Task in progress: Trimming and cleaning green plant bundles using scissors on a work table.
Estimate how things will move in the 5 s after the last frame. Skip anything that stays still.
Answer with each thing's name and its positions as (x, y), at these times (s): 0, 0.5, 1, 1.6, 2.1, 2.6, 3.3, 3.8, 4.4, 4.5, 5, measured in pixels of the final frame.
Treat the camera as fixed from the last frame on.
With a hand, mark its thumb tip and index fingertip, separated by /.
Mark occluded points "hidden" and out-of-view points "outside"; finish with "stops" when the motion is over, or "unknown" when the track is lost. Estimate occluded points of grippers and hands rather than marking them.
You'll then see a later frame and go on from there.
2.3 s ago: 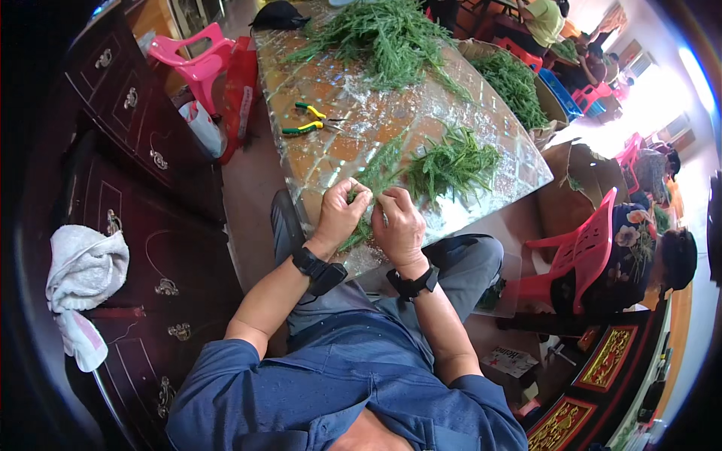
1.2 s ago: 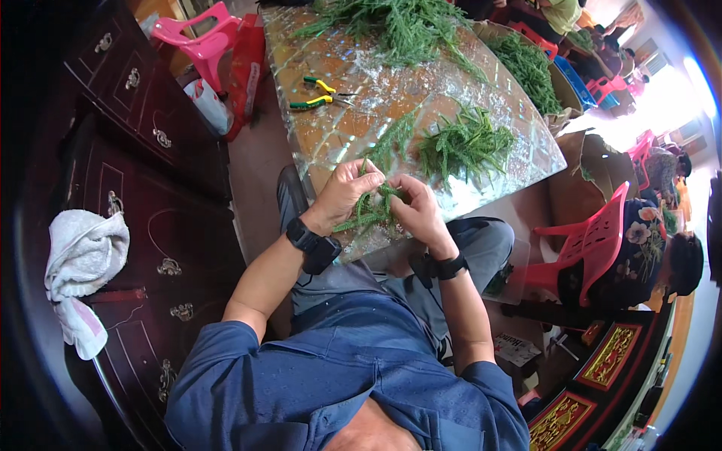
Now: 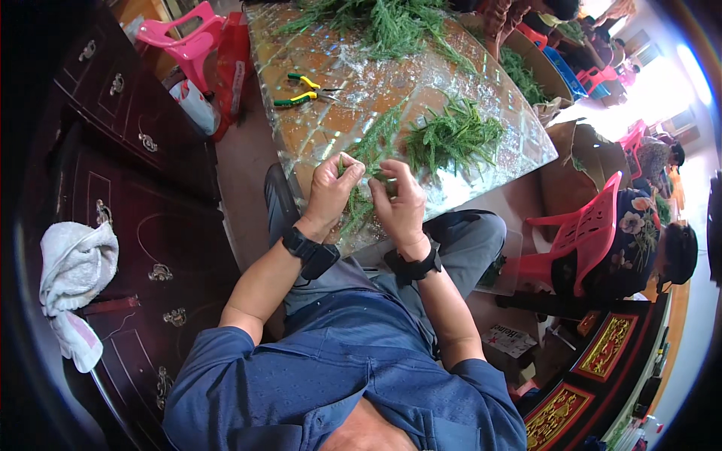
green sprig: (359, 201) (361, 200) (363, 212) (367, 204) (372, 208) (375, 205) (368, 200) (366, 204) (377, 203) stops
left hand: (360, 167)/(360, 170) (364, 167)/(363, 170) (377, 176)/(372, 182) (378, 171)/(375, 175) (378, 171)/(376, 176) (375, 167)/(373, 170) (371, 165)/(370, 169) (372, 173)/(369, 178) (382, 170)/(380, 173) stops
right hand: (378, 177)/(383, 169) (378, 179)/(379, 167) (376, 198)/(371, 197) (390, 193)/(388, 182) (389, 187)/(390, 180) (389, 180)/(387, 179) (384, 185)/(391, 171) (383, 193)/(385, 176) (389, 199)/(395, 175) (389, 196)/(395, 175) (400, 183)/(398, 180)

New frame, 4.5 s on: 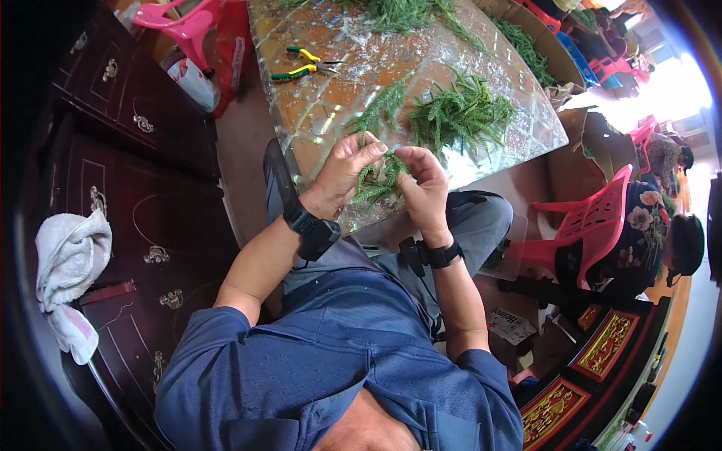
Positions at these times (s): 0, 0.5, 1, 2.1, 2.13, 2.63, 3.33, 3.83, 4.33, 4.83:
green sprig: (378, 180) (381, 184) (380, 198) (383, 186) (383, 187) (385, 191) (385, 193) (386, 191) (409, 173) hidden
left hand: (382, 145)/(379, 150) (384, 148)/(380, 151) (391, 163)/(386, 167) (396, 151)/(392, 153) (397, 151)/(392, 152) (398, 157)/(393, 161) (401, 163)/(396, 164) (405, 159)/(400, 160) (425, 140)/(423, 140) (378, 112)/(376, 91)
right hand: (391, 173)/(397, 151) (403, 160)/(401, 157) (404, 159)/(390, 166) (409, 162)/(398, 167) (411, 163)/(399, 166) (413, 173)/(403, 169) (410, 178)/(400, 172) (410, 177)/(404, 169) (434, 162)/(426, 152) (485, 106)/(501, 91)

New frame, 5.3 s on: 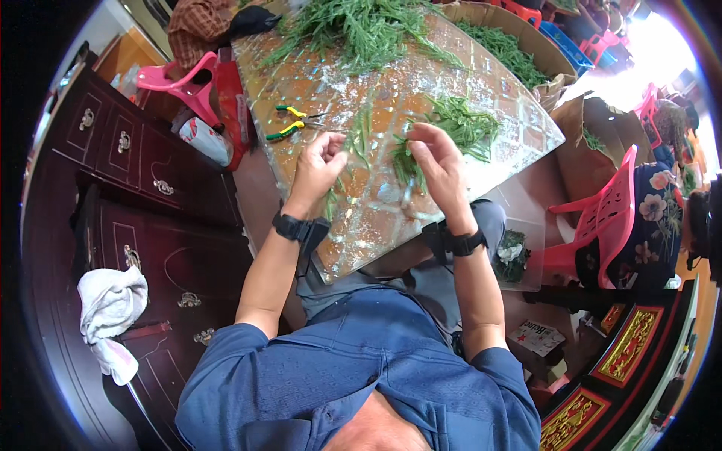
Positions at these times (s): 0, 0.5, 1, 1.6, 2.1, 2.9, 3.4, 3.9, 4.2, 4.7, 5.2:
green sprig: (358, 138) (381, 157) (360, 157) (350, 197) (354, 187) (362, 194) (362, 199) (360, 197) (363, 195) stops
left hand: (346, 154)/(343, 141) (348, 179)/(343, 158) (312, 169)/(323, 167) (316, 166)/(328, 163) (349, 163)/(350, 164) (364, 170)/(365, 166) (362, 178)/(359, 177) (352, 174)/(356, 175) (354, 174)/(356, 176) stops
right hand: (417, 142)/(417, 126) (434, 142)/(424, 134) (431, 152)/(419, 142) (381, 158)/(373, 165) (371, 168)/(370, 176) (370, 174)/(362, 175) (366, 169)/(364, 181) (365, 167)/(366, 177) (370, 163)/(370, 174) (368, 167)/(371, 178) (371, 186)/(370, 165)

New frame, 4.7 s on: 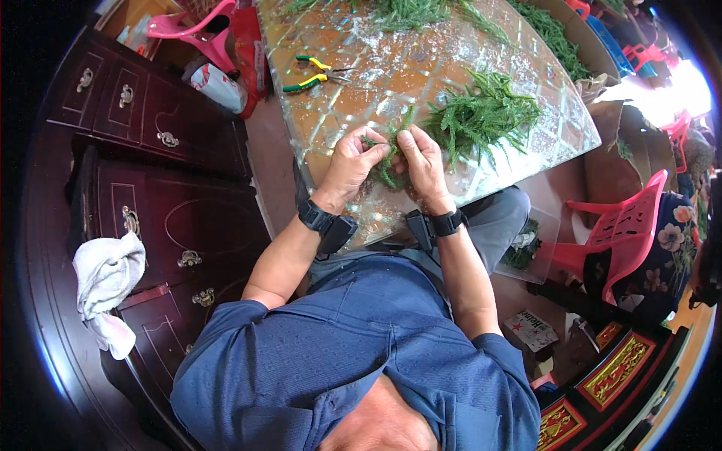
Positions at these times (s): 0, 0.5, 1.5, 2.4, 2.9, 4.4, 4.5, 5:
green sprig: (387, 161) (388, 160) (385, 167) (395, 170) (400, 183) (390, 168) stops
left hand: (388, 146)/(386, 145) (387, 141)/(386, 142) (391, 144)/(389, 146) (392, 145)/(391, 149) (406, 159)/(404, 160) (389, 142)/(388, 144) (388, 139)/(387, 142) (387, 136)/(387, 141)
right hand: (397, 135)/(398, 147) (398, 157)/(401, 133) (408, 160)/(401, 145) (405, 163)/(406, 152) (410, 150)/(409, 157) (407, 160)/(409, 154) (407, 158)/(408, 152) (409, 155)/(409, 147)

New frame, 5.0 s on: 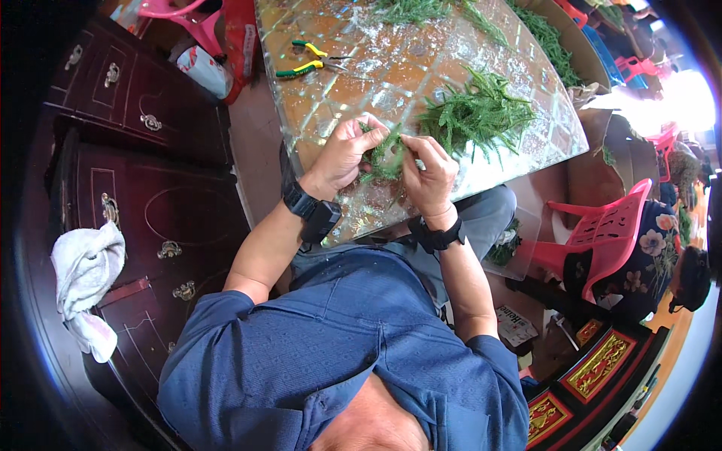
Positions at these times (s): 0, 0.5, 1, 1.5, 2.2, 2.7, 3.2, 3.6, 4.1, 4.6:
left hand: (383, 128)/(383, 133) (392, 139)/(389, 140) (390, 139)/(385, 141) (393, 141)/(388, 145) (390, 138)/(388, 137) (389, 138)/(387, 136) (386, 131)/(384, 131) (383, 136)/(382, 134) (369, 138)/(384, 142) (394, 154)/(386, 150)
right hand: (404, 149)/(405, 141) (405, 141)/(395, 144) (406, 142)/(397, 151) (404, 147)/(395, 156) (406, 141)/(398, 143) (405, 138)/(398, 140) (401, 136)/(398, 138) (402, 132)/(396, 136) (398, 140)/(391, 142) (401, 148)/(404, 150)

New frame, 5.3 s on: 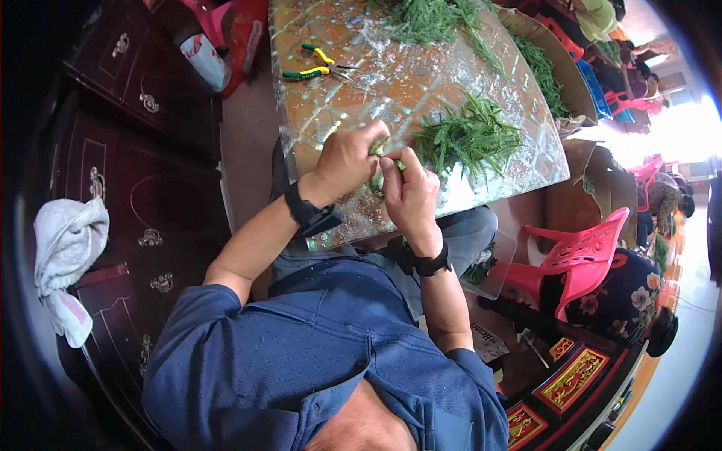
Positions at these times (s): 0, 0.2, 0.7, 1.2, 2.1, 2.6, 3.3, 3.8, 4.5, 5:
green sprig: (378, 175) (376, 176) (375, 176) (379, 188) (387, 162) (382, 163) (391, 169) (392, 183) (440, 139) (475, 125)
left hand: (377, 154)/(380, 142) (384, 164)/(392, 149) (385, 149)/(383, 125) (380, 151)/(382, 120) (375, 147)/(372, 144) (372, 140)/(379, 145) (385, 152)/(389, 148) (384, 150)/(388, 148) (403, 128)/(409, 120) (460, 162)/(477, 133)
right hand: (389, 160)/(391, 162) (391, 161)/(392, 162) (392, 160)/(393, 161) (383, 159)/(378, 169) (399, 155)/(402, 153) (396, 159)/(396, 154) (404, 154)/(405, 153) (409, 150)/(401, 158) (476, 128)/(469, 127) (480, 131)/(488, 121)

